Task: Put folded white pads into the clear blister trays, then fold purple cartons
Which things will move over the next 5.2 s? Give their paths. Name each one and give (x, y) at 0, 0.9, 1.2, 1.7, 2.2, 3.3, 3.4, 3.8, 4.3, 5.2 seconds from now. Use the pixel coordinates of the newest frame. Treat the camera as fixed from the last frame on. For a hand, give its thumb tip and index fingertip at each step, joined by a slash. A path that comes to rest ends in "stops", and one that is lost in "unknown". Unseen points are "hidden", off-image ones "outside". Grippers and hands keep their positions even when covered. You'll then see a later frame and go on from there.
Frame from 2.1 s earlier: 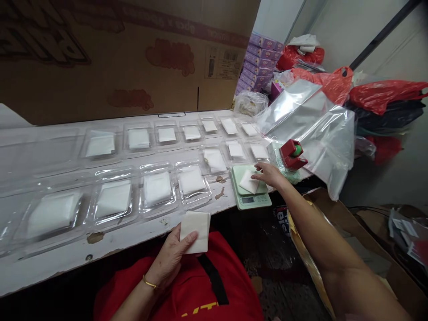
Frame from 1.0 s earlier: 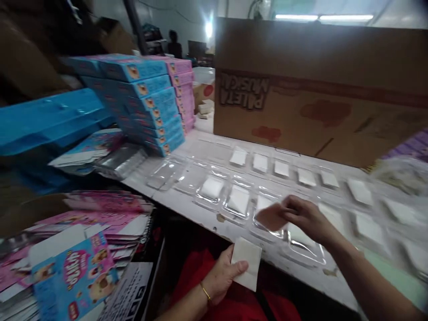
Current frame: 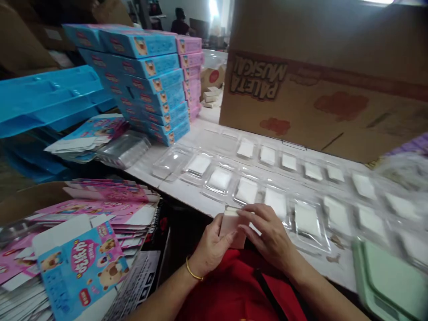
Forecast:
stack of white pads: (232, 227) (338, 273) (345, 282) (344, 283) (340, 280) (337, 278) (337, 278) (337, 279) (340, 282) (333, 271)
folded white pad: hidden (367, 288) (424, 285) (419, 279) (425, 279) (419, 274) (418, 274) (421, 275) (421, 274) (420, 280)
left hand: (237, 232)/(237, 217) (347, 280)/(337, 265) (351, 283)/(343, 274) (352, 286)/(341, 273) (348, 283)/(338, 270) (344, 280)/(336, 269) (343, 279)/(336, 270) (341, 279)/(336, 271) (347, 283)/(338, 273) (328, 262)/(332, 263)
right hand: (246, 225)/(238, 212) (375, 281)/(363, 271) outside/(427, 280) outside/(425, 270) outside (415, 286)/(407, 283) (416, 286)/(406, 282) (417, 285)/(405, 280) (424, 286)/(416, 287) (340, 298)/(330, 290)

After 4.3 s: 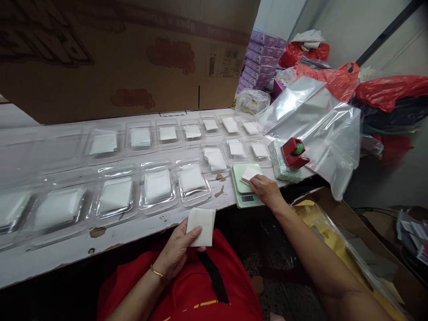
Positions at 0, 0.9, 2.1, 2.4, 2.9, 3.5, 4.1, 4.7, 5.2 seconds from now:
left hand: (201, 227)/(204, 218) (190, 219)/(199, 215) (198, 234)/(202, 218) (197, 234)/(200, 215) (197, 232)/(201, 214) (198, 233)/(201, 216) (197, 234)/(200, 218) (196, 229)/(200, 214) (197, 227)/(201, 216)
right hand: (252, 181)/(252, 183) (201, 242)/(198, 239) (208, 223)/(200, 215) (210, 229)/(199, 220) (212, 231)/(200, 223) (214, 227)/(200, 218) (209, 221)/(202, 218) (207, 235)/(195, 226) (207, 231)/(196, 221)

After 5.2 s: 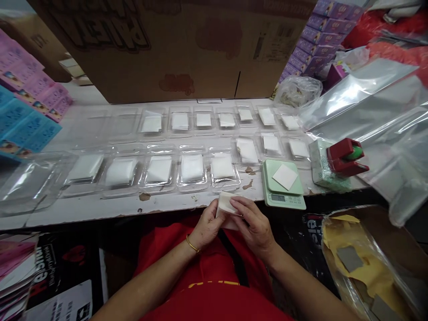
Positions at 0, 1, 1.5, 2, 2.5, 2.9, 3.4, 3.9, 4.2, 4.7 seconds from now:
stack of white pads: (228, 210) (236, 214) (238, 216) (236, 218) (233, 217) (233, 216) (232, 214) (231, 213) (230, 210) (228, 208)
left hand: (229, 210)/(232, 201) (236, 213)/(238, 203) (237, 217)/(239, 205) (237, 219)/(240, 205) (234, 217)/(236, 203) (233, 216)/(236, 204) (232, 215)/(235, 202) (231, 214)/(233, 202) (229, 212)/(230, 200) (228, 211)/(228, 200)
right hand: (239, 217)/(231, 205) (286, 182)/(283, 173) (246, 210)/(243, 203) (248, 212)/(242, 206) (244, 211)/(239, 206) (243, 214)/(238, 210) (246, 209)/(241, 204) (243, 209)/(239, 206) (244, 207)/(244, 196) (245, 214)/(240, 202)

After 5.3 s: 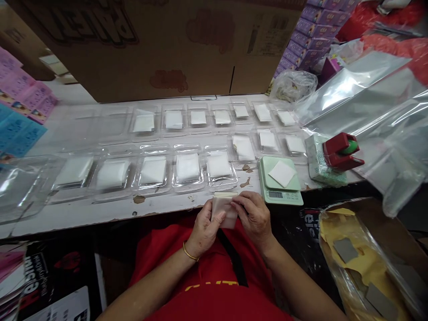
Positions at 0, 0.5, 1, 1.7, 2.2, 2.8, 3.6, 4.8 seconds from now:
left hand: (224, 212)/(225, 201) (223, 212)/(224, 199) (224, 212)/(224, 200) (218, 205)/(219, 199) (214, 205)/(218, 203) (209, 202)/(218, 203) (220, 204)/(222, 199) (221, 206)/(222, 197)
right hand: (237, 205)/(233, 198) (236, 208)/(230, 203) (237, 207)/(231, 202) (224, 224)/(220, 224) (224, 219)/(224, 226) (224, 216)/(227, 223) (298, 166)/(296, 166) (286, 170)/(289, 159)

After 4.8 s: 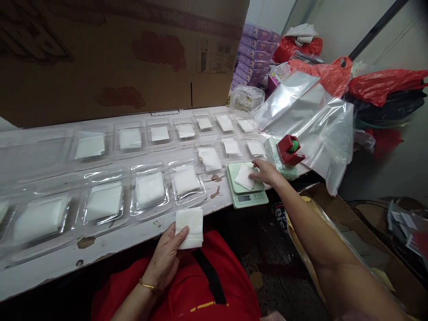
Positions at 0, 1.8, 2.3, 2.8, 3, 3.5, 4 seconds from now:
stack of white pads: (189, 227) hidden hidden outside outside outside (106, 320)
folded white pad: (245, 177) (41, 160) stops
right hand: (251, 176)/(252, 165) (38, 152)/(31, 145) (82, 134)/(85, 136) (54, 164)/(50, 158) outside (66, 306)/outside (135, 314)/outside

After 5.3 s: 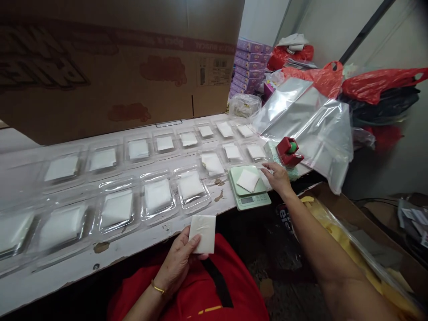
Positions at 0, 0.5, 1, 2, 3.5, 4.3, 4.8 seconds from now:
stack of white pads: (203, 234) (201, 235) (199, 235) (200, 234) (196, 229) (155, 273) outside
folded white pad: (248, 180) (248, 180) (247, 180) (247, 181) (234, 183) (94, 245) outside
left hand: (203, 235)/(204, 222) (202, 235)/(203, 223) (200, 235)/(201, 224) (199, 234)/(201, 223) (194, 230)/(198, 221) (147, 276)/(155, 260) outside
right hand: (264, 169)/(262, 165) (256, 172)/(256, 168) (252, 174)/(253, 169) (253, 174)/(252, 175) (231, 185)/(228, 179) unknown

